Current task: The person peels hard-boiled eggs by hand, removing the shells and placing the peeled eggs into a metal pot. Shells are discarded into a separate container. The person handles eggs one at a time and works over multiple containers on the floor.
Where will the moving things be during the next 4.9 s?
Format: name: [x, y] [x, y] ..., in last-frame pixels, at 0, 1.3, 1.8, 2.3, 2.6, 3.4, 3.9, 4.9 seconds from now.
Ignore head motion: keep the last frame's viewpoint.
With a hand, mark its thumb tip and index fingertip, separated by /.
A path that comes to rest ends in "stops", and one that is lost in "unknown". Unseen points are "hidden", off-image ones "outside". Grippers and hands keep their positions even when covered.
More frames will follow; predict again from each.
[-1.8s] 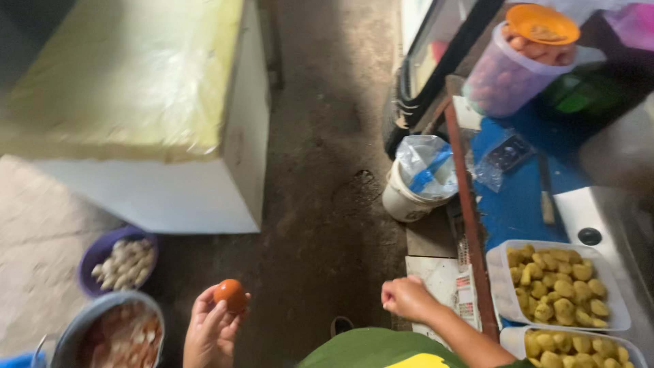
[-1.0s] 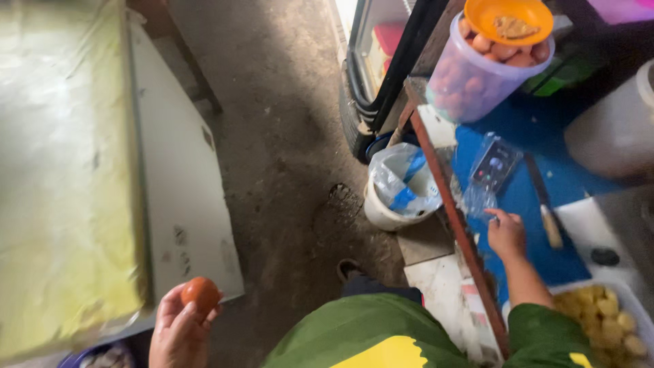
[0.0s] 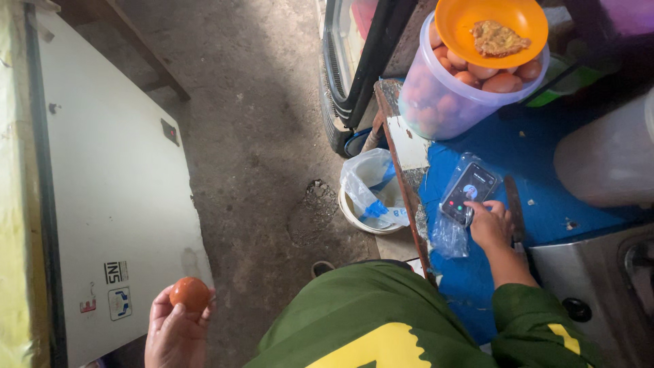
hard-boiled egg: [190, 295] [189, 314] [190, 300] [184, 304] [189, 300] [254, 251] [266, 233] [327, 194]
left hand: [178, 304]/[177, 286] [178, 325]/[175, 306] [179, 312]/[176, 292] [172, 315]/[170, 296] [178, 313]/[177, 292] [274, 268]/[243, 238] [285, 247]/[255, 220] [340, 207]/[323, 178]
right hand: [478, 217]/[468, 205] [454, 203]/[493, 200] [471, 199]/[488, 197] [477, 196]/[489, 197] [472, 177]/[476, 177] [270, 255]/[252, 231] [286, 238]/[270, 213] [340, 191]/[330, 172]

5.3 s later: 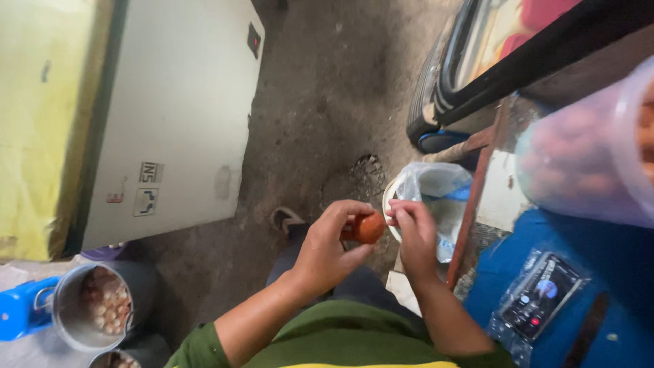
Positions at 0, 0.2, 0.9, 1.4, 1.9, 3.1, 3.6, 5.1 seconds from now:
hard-boiled egg: [368, 227] [369, 221] [378, 212] [376, 194] [387, 191] [430, 196] [434, 199] [454, 210]
white bucket lined with a plastic bag: [434, 206] [434, 206] [420, 210] [399, 180] [401, 188] stops
left hand: [372, 247]/[368, 210] [371, 240]/[369, 204] [379, 225]/[381, 202] [378, 207]/[377, 184] [389, 204]/[388, 182] [431, 211]/[434, 181] [434, 214]/[438, 185] [463, 228]/[457, 196]
right hand: [402, 218]/[397, 211] [389, 220]/[381, 223] [384, 236]/[381, 232] [374, 215]/[374, 215] [399, 209]/[398, 203] [440, 203]/[444, 184] [447, 206]/[450, 187] [466, 223]/[469, 200]

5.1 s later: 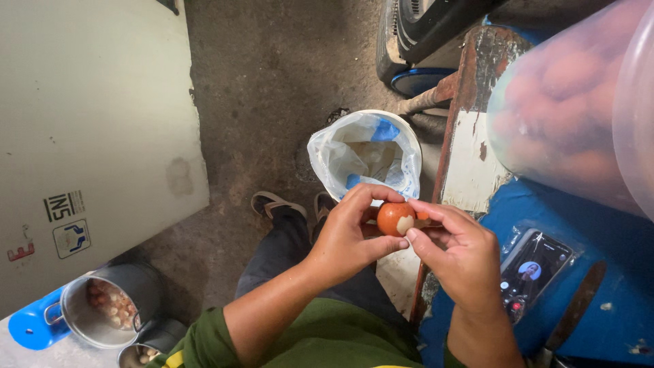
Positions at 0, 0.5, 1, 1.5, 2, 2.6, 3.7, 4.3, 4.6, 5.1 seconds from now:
hard-boiled egg: [395, 219] [393, 221] [396, 223] [398, 222] [387, 228] [382, 230] [383, 226] [383, 226] [387, 224] [389, 229]
eggshell fragments: hidden hidden hidden hidden hidden hidden [409, 235] [429, 224] [420, 229] [420, 236]
left hand: [405, 245]/[397, 201] [405, 245]/[396, 203] [404, 244]/[398, 205] [405, 249]/[398, 203] [395, 256]/[385, 207] [388, 251]/[380, 210] [392, 249]/[368, 208] [387, 247]/[372, 205] [393, 254]/[380, 203] [395, 258]/[384, 208]
right hand: [413, 232]/[416, 201] [413, 229]/[411, 200] [412, 227]/[408, 201] [428, 223]/[419, 204] [403, 238]/[405, 207] [402, 233]/[403, 214] [401, 236]/[405, 217] [429, 215]/[431, 203] [410, 239]/[413, 211] [406, 238]/[411, 216]

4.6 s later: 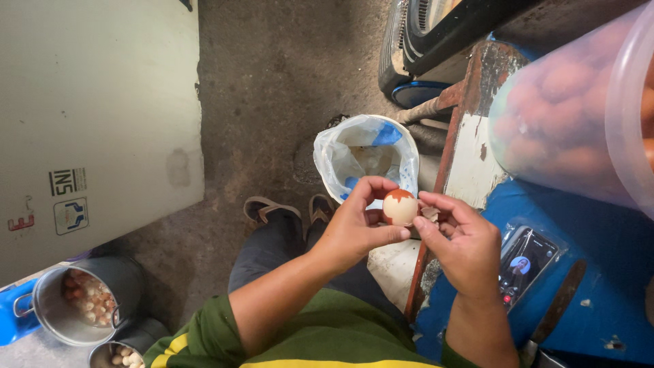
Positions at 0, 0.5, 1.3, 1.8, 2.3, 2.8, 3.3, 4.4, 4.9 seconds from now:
left hand: [405, 235]/[393, 189] [407, 238]/[397, 193] [398, 232]/[395, 191] [408, 237]/[396, 192] [409, 236]/[398, 191] [407, 232]/[393, 190] [407, 238]/[399, 190] [409, 246]/[410, 200] [407, 237]/[404, 198]
right hand: [420, 222]/[424, 196] [418, 220]/[423, 200] [433, 209]/[429, 198] [416, 224]/[417, 199] [434, 207]/[435, 199] [419, 213]/[425, 206] [416, 223]/[420, 195] [420, 218]/[423, 197] [422, 207]/[422, 196]

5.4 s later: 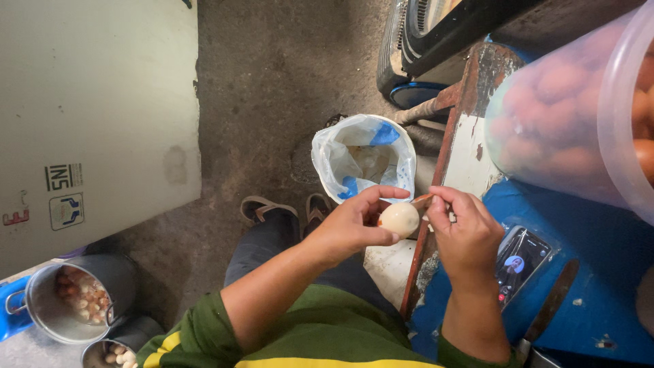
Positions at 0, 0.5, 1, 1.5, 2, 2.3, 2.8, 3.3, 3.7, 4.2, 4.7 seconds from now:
hard-boiled egg: [399, 220] [382, 207] [386, 206] [392, 210] [389, 211] [376, 201] [390, 216] [391, 216] [385, 212] [382, 205] [379, 196]
eggshell fragments: [423, 200] [408, 193] hidden hidden hidden hidden hidden hidden hidden hidden hidden
curved eggshell piece: hidden hidden hidden hidden [430, 206] [448, 205] [364, 161] hidden hidden hidden hidden
left hand: [396, 239]/[408, 196] [380, 230]/[391, 186] [392, 230]/[393, 188] [399, 231]/[398, 193] [390, 235]/[395, 188] [382, 222]/[383, 183] [388, 235]/[398, 202] [387, 236]/[398, 203] [395, 233]/[389, 193] [394, 226]/[385, 187] [362, 175]/[392, 193]
right hand: [435, 197]/[437, 187] [425, 197]/[417, 184] [412, 210]/[415, 194] [405, 222]/[411, 197] [446, 203]/[450, 186] [469, 202]/[472, 184] [413, 217]/[418, 198] [415, 213]/[419, 200] [446, 206]/[451, 198] [478, 214]/[483, 208] [451, 212]/[460, 207]

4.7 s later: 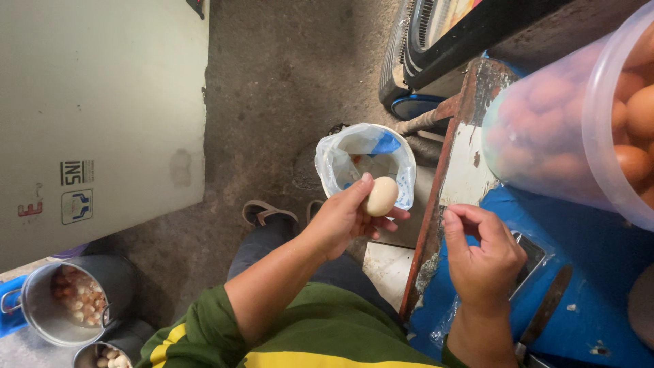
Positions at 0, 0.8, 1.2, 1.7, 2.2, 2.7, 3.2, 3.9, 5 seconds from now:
hard-boiled egg: [381, 196] [385, 204] [386, 204] [386, 206] stops
left hand: [366, 176]/[394, 194] [373, 185]/[395, 198] [375, 187]/[392, 199] [379, 189]/[388, 197] [383, 197]/[391, 193] [378, 193]/[385, 191] [381, 198]/[387, 193] stops
right hand: [450, 211]/[458, 206] [427, 217]/[435, 214] [422, 220]/[430, 218] [417, 225]/[425, 220] [408, 230]/[412, 221] [404, 233]/[415, 227] [401, 229]/[408, 223] [400, 232]/[407, 227] [407, 244]/[415, 242]

